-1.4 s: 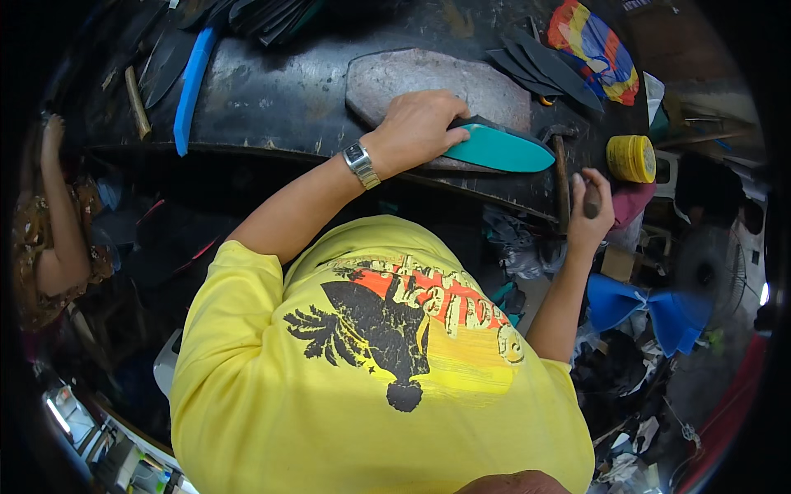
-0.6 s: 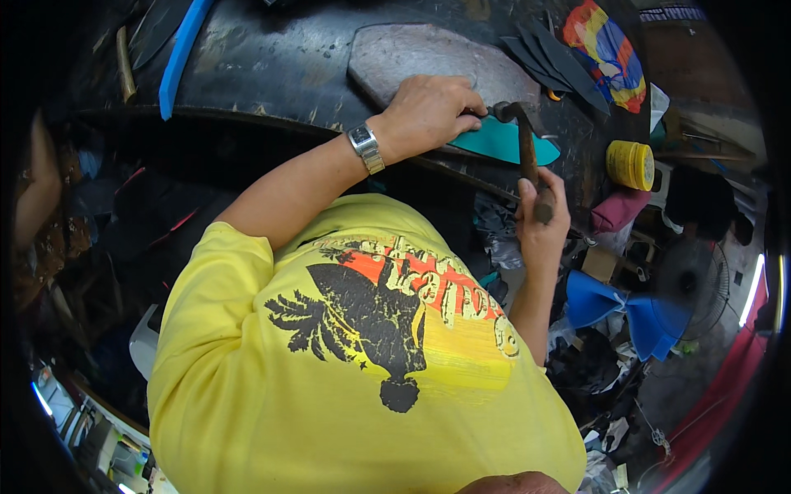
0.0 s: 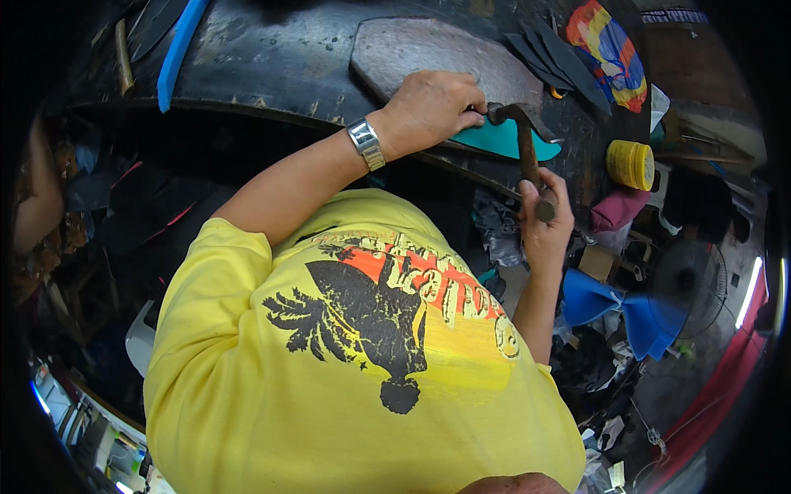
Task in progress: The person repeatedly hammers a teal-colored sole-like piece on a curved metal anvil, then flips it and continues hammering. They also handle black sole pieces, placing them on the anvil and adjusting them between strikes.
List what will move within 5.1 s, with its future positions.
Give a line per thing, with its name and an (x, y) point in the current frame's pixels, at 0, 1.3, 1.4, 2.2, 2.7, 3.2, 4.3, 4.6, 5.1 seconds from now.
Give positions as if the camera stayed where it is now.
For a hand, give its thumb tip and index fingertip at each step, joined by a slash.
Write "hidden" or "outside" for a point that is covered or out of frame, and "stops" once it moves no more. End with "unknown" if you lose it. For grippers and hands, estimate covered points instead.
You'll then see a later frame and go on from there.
wooden-handled hammer: (528, 148) (543, 146) (527, 147) (508, 147) (515, 144) (524, 140) (513, 134) (535, 133) (524, 134)
wooden-handled awl: (546, 206) (561, 223) (535, 214) (525, 209) (531, 209) (544, 209) (529, 193) (549, 208) (545, 200)
left hand: (479, 119)/(475, 108) (468, 114)/(472, 103) (468, 114)/(471, 101) (461, 118)/(460, 109) (462, 116)/(461, 104) (452, 118)/(453, 106) (459, 116)/(457, 103) stops
right hand: (521, 180)/(530, 170) (531, 188)/(542, 174) (515, 183)/(529, 170) (503, 182)/(515, 167) (506, 180)/(521, 168) (514, 180)/(526, 168) (502, 167)/(512, 162) (521, 174)/(535, 163) (517, 173)/(531, 163)

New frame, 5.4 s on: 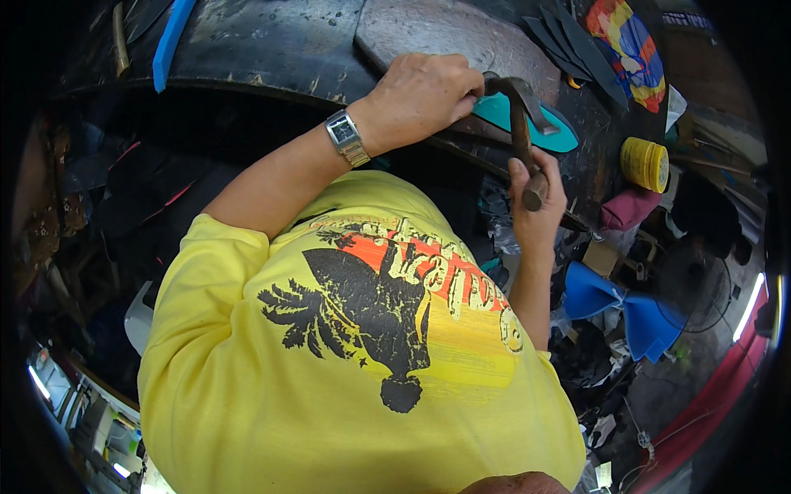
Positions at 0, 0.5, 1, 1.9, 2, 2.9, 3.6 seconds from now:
wooden-handled hammer: (520, 126) (519, 127) (548, 123) (523, 126) stops
wooden-handled awl: (535, 193) (535, 191) (559, 200) (541, 193) (541, 192) (546, 195) (550, 195)
right hand: (508, 164)/(523, 152) (504, 161)/(518, 153) (532, 162)/(543, 153) (512, 164)/(526, 157) stops

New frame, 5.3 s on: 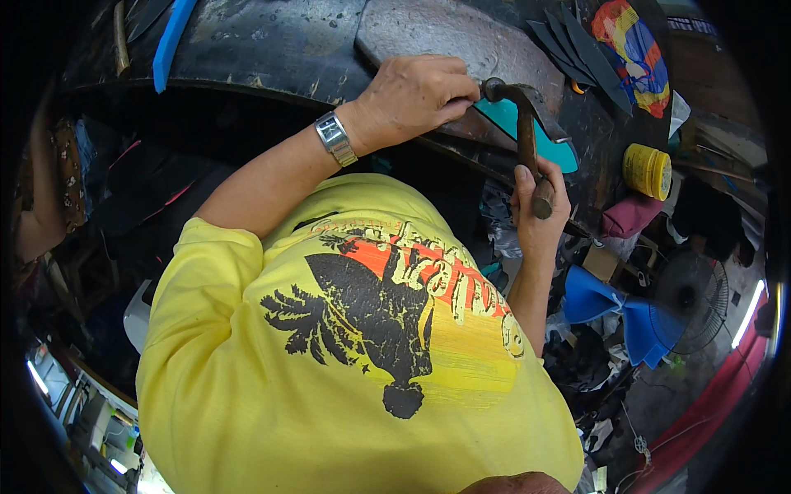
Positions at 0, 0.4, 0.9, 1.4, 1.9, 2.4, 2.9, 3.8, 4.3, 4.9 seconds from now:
teal and black sole piece: (515, 123) (516, 132) (512, 136) (510, 134) (512, 134) (512, 135) (513, 137) (519, 70) stops
wooden-handled hammer: (526, 133) (548, 129) (532, 135) (521, 135) (527, 138) (521, 134) (522, 138) (547, 148) (534, 145) (523, 143)
wooden-handled awl: (543, 200) (564, 209) (553, 207) (539, 202) (548, 209) (542, 200) (548, 206) (548, 220) (545, 224) (543, 209)
left hand: (466, 103)/(467, 94) (466, 103)/(472, 93) (466, 104)/(470, 94) (454, 115)/(468, 103) (449, 119)/(470, 102) (462, 136)/(488, 120) (466, 137)/(486, 122) (493, 78)/(501, 55) (479, 79)/(485, 66) (482, 78)/(485, 66)
right hand: (512, 168)/(524, 161) (542, 167)/(555, 156) (527, 175)/(539, 165) (511, 171)/(522, 164) (518, 177)/(531, 169) (515, 169)/(526, 160) (516, 176)/(529, 165) (536, 180)/(550, 171) (515, 180)/(527, 170) (512, 177)/(525, 169)

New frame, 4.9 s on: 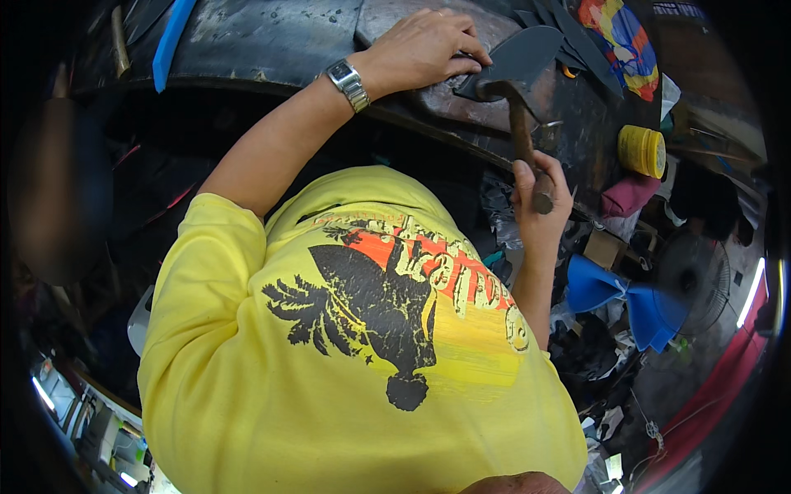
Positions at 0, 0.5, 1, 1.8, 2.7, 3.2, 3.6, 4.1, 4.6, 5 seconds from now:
teal and black sole piece: (513, 61) (513, 59) (516, 61) (523, 59) (547, 93) (492, 129) (479, 122) outside outside outside
wooden-handled hammer: (520, 130) (541, 118) (556, 123) (556, 119) (581, 140) stops
wooden-handled awl: (544, 195) (561, 176) (569, 177) (569, 172) (591, 183) (523, 138) (556, 132) (521, 120) (516, 118) (502, 112)
left hand: (477, 70)/(478, 59) (480, 76)/(482, 57) (479, 83)/(497, 62) (497, 86)/(506, 69) (490, 103)/(520, 98) (479, 117)/(509, 114) (469, 101)/(475, 86) outside (470, 11)/outside (540, 32)/(568, 20)
right hand: (511, 165)/(523, 157) (536, 148)/(542, 145) (549, 150)/(553, 145) (546, 147)/(549, 146) (568, 149)/(605, 134) (524, 135)/(527, 99) (536, 102)/(562, 90) (503, 100)/(526, 84) (501, 98)/(523, 83) (494, 95)/(516, 77)

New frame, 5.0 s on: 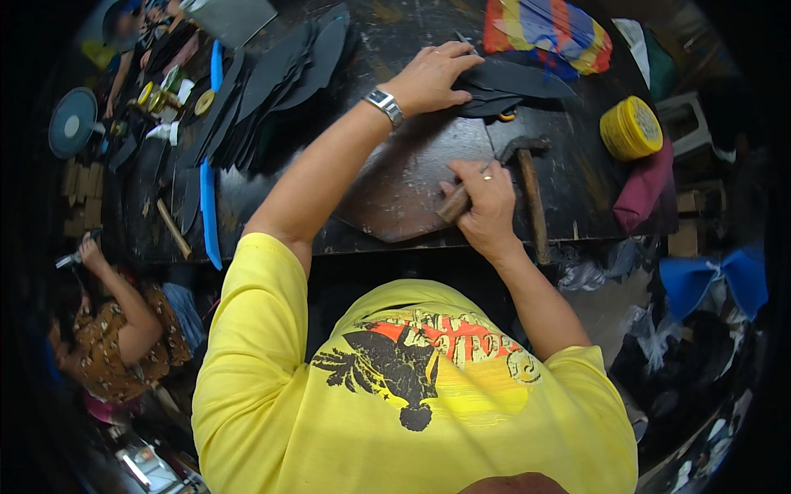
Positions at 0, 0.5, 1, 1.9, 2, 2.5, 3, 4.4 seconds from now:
teal and black sole piece: (517, 79) (518, 64) (410, 174) (458, 194) (468, 199) (467, 206) (453, 206) (454, 206)
wooden-handled hammer: (533, 191) (533, 191) (533, 191) (574, 168) (550, 184) (498, 208) (516, 197) (481, 207)
wooden-handled awl: (459, 200) (442, 205) (510, 216) (601, 219) (576, 243) (523, 256) (544, 265) (511, 256)
left hand: (467, 91)/(479, 59) (459, 44)/(468, 34) (382, 177)/(378, 166) (442, 191)/(441, 181) (451, 195)/(449, 185) (450, 200)/(448, 191) (439, 207)/(442, 198) (435, 202)/(431, 192)
right hand: (448, 187)/(451, 164) (443, 191)/(438, 164) (468, 199)/(481, 188) (567, 200)/(579, 183) (544, 215)/(558, 186) (503, 237)/(510, 204) (509, 237)/(526, 201) (496, 233)/(503, 195)

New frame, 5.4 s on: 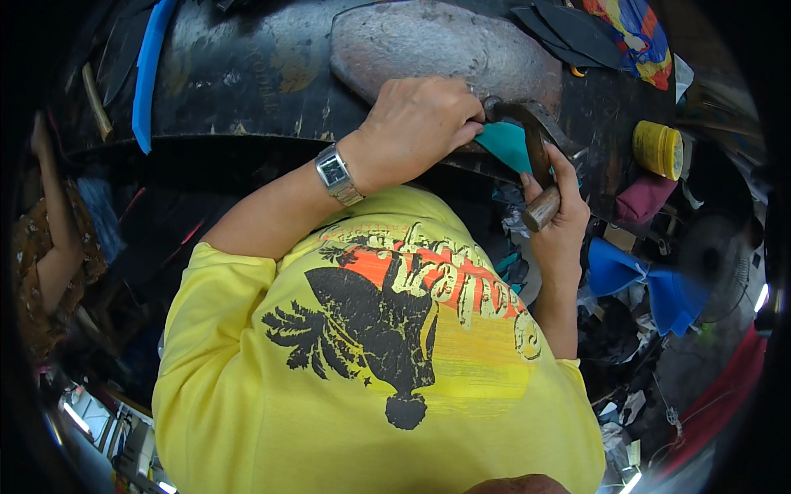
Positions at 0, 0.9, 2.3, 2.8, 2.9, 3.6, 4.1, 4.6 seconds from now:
teal and black sole piece: (506, 143) (520, 144) (509, 137) (512, 145) (514, 148) (530, 67) (509, 69) (506, 66)
wooden-handled hammer: (536, 151) (592, 147) (532, 144) (529, 150) (533, 148) (636, 172) (521, 139) (510, 142)
wooden-handled awl: (544, 207) (580, 230) (539, 204) (536, 206) (544, 201) (608, 253) (526, 198) (528, 208)
left hand: (472, 129)/(471, 116) (475, 122)/(471, 112) (455, 134)/(470, 117) (461, 128)/(458, 119) (463, 130)/(460, 120) (521, 50)/(520, 37) (491, 54)/(497, 40) (483, 54)/(490, 43)
right hand: (520, 177)/(540, 150) (547, 180)/(577, 150) (518, 175)/(539, 149) (516, 178)/(533, 147) (524, 174)/(542, 143) (595, 189)/(650, 168) (513, 168)/(533, 126) (500, 177)/(522, 135)

